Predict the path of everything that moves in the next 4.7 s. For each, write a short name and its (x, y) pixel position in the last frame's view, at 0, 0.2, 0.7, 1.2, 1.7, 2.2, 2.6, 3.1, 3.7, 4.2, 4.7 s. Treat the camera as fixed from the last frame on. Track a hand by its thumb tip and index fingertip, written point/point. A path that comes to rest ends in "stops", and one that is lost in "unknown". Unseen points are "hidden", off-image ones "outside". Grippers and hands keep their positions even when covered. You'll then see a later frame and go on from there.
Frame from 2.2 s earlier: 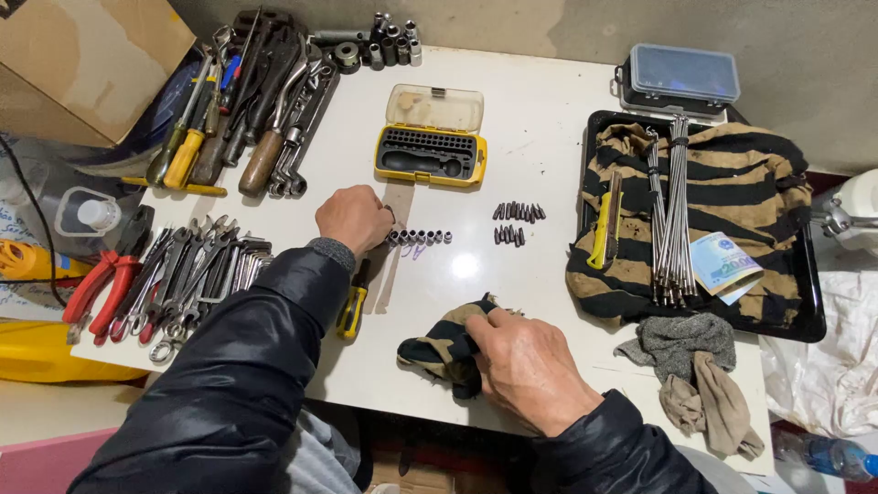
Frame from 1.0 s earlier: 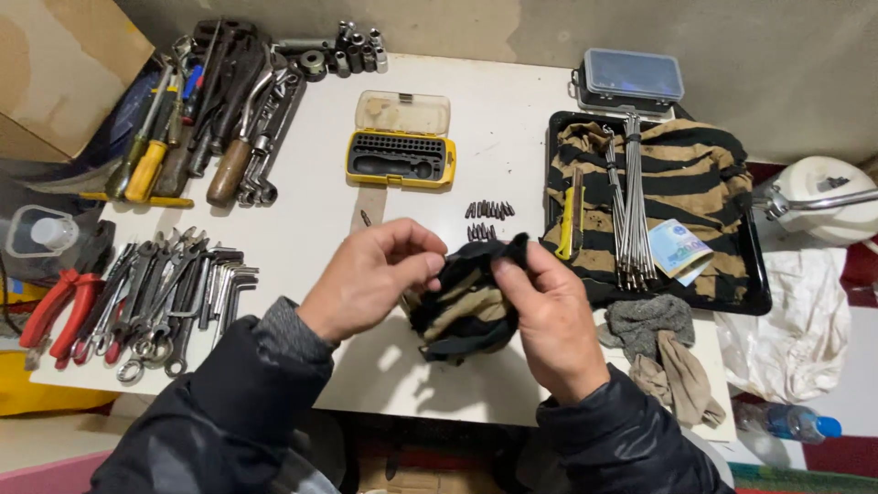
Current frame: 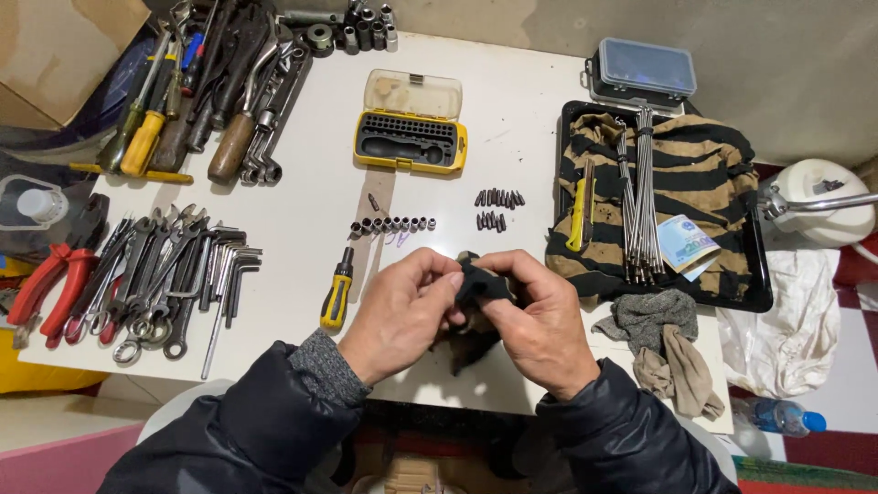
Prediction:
black and tan striped rag: (476, 309) (479, 312) (494, 295) (493, 323) (494, 307) (497, 306) (498, 291) (500, 291) (501, 296) (476, 304) (478, 311)
small metal screwdriver bit: hidden hidden (477, 279) hidden hidden hidden hidden (480, 268) (474, 258) hidden hidden
left hand: (458, 278)/(463, 280) (466, 284)/(465, 283) (462, 281)/(467, 288) (468, 284)/(472, 291) (474, 284)/(479, 289) (482, 283)/(484, 289) (477, 278)/(481, 280) (472, 278)/(478, 276) (466, 270)/(474, 259) (472, 274)/(481, 265) (485, 289)/(488, 277)
right hand: (481, 290)/(474, 267) (493, 297)/(480, 269) (523, 270)/(521, 241) (501, 285)/(499, 256) (502, 296)/(499, 265) (514, 288)/(514, 257) (508, 289)/(515, 249) (520, 275)/(526, 248) (522, 270)/(520, 250) (492, 278)/(482, 263) (495, 283)/(499, 267)

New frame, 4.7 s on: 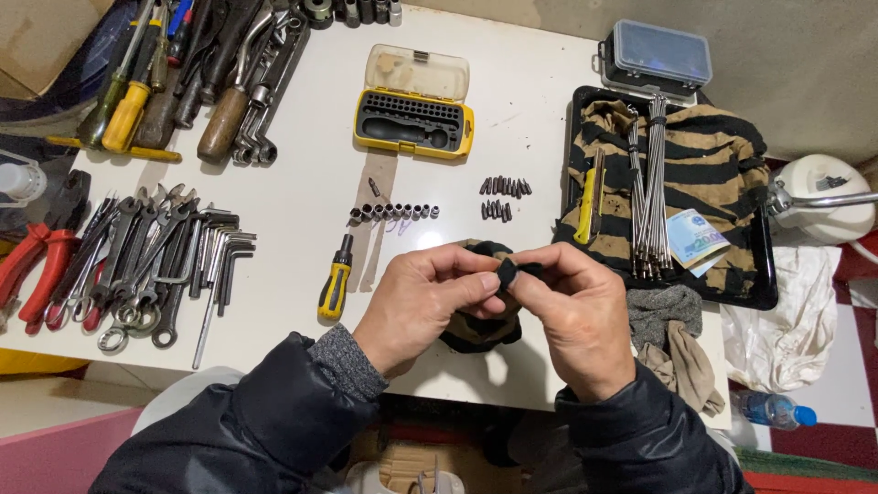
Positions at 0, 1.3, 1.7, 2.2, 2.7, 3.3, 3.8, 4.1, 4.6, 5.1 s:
black and tan striped rag: (488, 305) (491, 284) (493, 285) (501, 282) (501, 286) (495, 280) (494, 283) (498, 286) (501, 286) (494, 286)
right hand: (507, 275)/(511, 259) (524, 276)/(528, 263) (523, 275)/(528, 263) (531, 266)/(536, 251) (528, 269)/(531, 256) (520, 274)/(526, 258) (524, 273)/(529, 257) (526, 270)/(530, 259) (529, 266)/(531, 254) (527, 275)/(531, 261)

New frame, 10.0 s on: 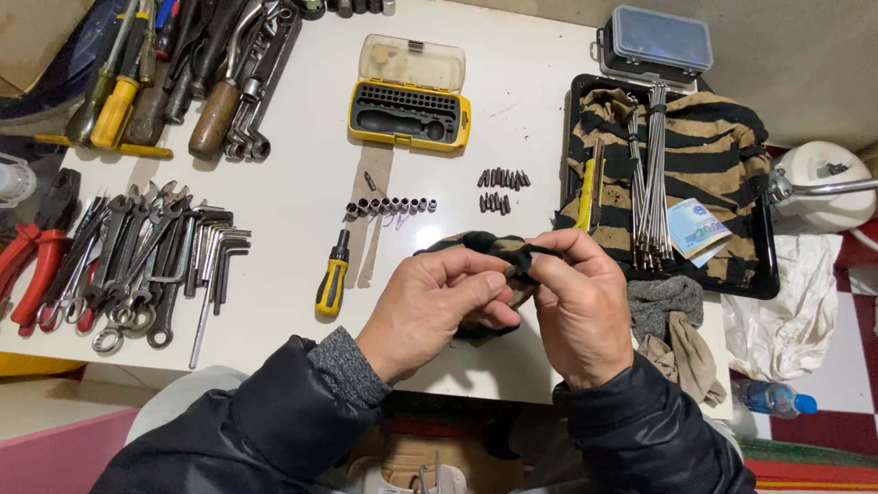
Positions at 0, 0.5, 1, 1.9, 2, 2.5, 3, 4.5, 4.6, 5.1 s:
black and tan striped rag: (498, 281) (496, 281) (506, 280) (493, 298) (494, 297) (486, 295) (492, 294) (476, 289) (477, 292) (482, 296)
left hand: (500, 280)/(509, 268) (494, 272)/(505, 264) (493, 271)/(505, 265) (480, 270)/(490, 266) (484, 270)/(490, 271) (476, 271)/(482, 236) (489, 265)/(466, 293) (481, 276)/(482, 305) (479, 276)/(483, 303) (477, 266)/(478, 272)
right hand: (529, 260)/(530, 247) (530, 263)/(533, 249) (536, 260)/(541, 245) (509, 279)/(511, 257) (506, 280)/(507, 257) (510, 272)/(514, 249) (517, 268)/(524, 247) (493, 291)/(487, 288) (495, 288)/(490, 280) (502, 277)/(497, 262)

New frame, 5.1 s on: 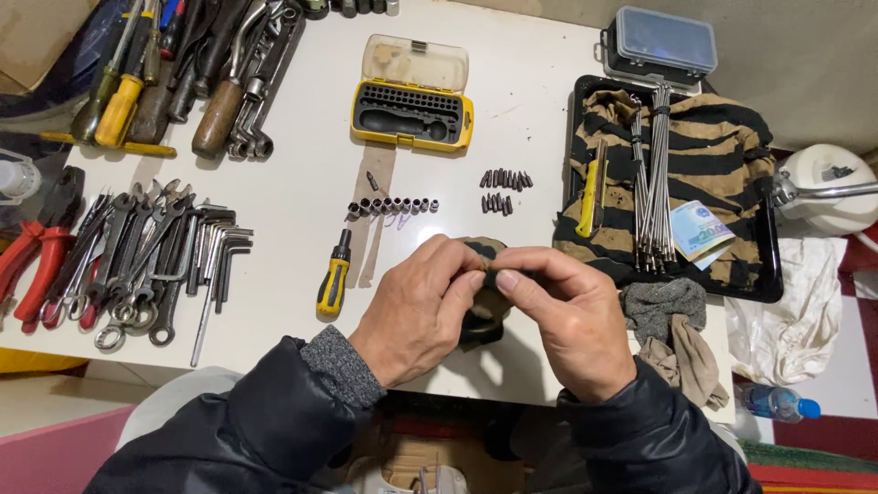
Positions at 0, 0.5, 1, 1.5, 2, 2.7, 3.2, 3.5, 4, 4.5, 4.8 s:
black and tan striped rag: (483, 296) (479, 304) (475, 308) (462, 323) (465, 298) (468, 311) (462, 300) (485, 310) (472, 299) (475, 300) (488, 291)
left hand: (478, 267)/(478, 273) (479, 278)/(476, 285) (471, 284)/(467, 293) (457, 265)/(457, 293) (459, 270)/(460, 302) (466, 272)/(459, 300) (458, 272)/(461, 305) (476, 277)/(469, 299) (472, 270)/(472, 295) (480, 272)/(479, 306) (474, 267)/(476, 297)
right hand: (502, 278)/(498, 263) (485, 288)/(479, 273) (484, 295)/(478, 287) (486, 283)/(478, 271) (479, 281)/(472, 264) (483, 298)/(480, 283) (475, 288)/(467, 269) (497, 280)/(492, 267) (488, 285)/(489, 264) (491, 284)/(493, 269) (514, 265)/(514, 251)

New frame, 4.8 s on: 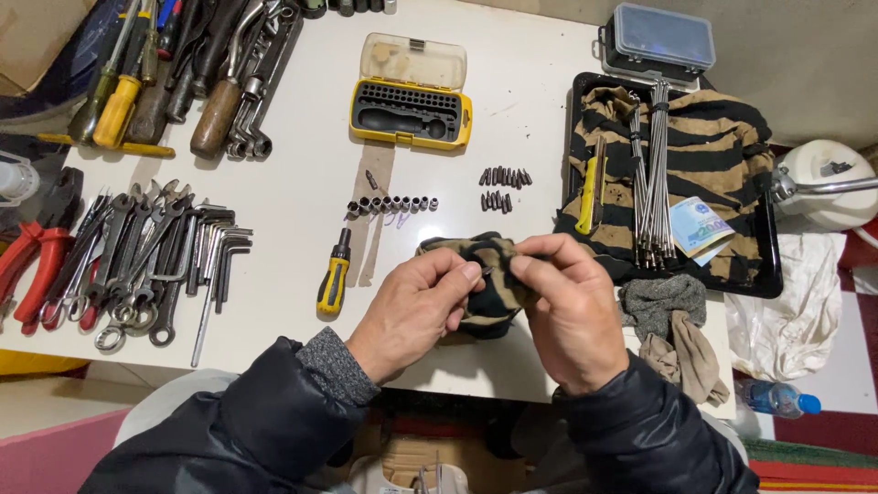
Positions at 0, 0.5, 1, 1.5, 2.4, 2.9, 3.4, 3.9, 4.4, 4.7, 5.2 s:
black and tan striped rag: (487, 288) (490, 292) (491, 291) (481, 298) (486, 288) (485, 291) (490, 290) (483, 291) (484, 306) stops
left hand: (473, 264)/(475, 295) (481, 272)/(481, 298) (479, 267)/(480, 292) (466, 248)/(475, 269) (467, 249)/(474, 272) (473, 267)/(482, 279) (469, 261)/(477, 276) (477, 268)/(486, 274) (478, 268)/(484, 288) (478, 276)/(477, 300) (471, 262)/(474, 291)
right hand: (513, 262)/(513, 248) (510, 268)/(513, 251) (512, 266)/(513, 250) (491, 282)/(505, 243) (514, 253)/(515, 239) (501, 270)/(506, 253) (515, 256)/(514, 238) (495, 271)/(501, 254) (492, 276)/(503, 249) (494, 281)/(510, 257) (498, 276)/(495, 256)

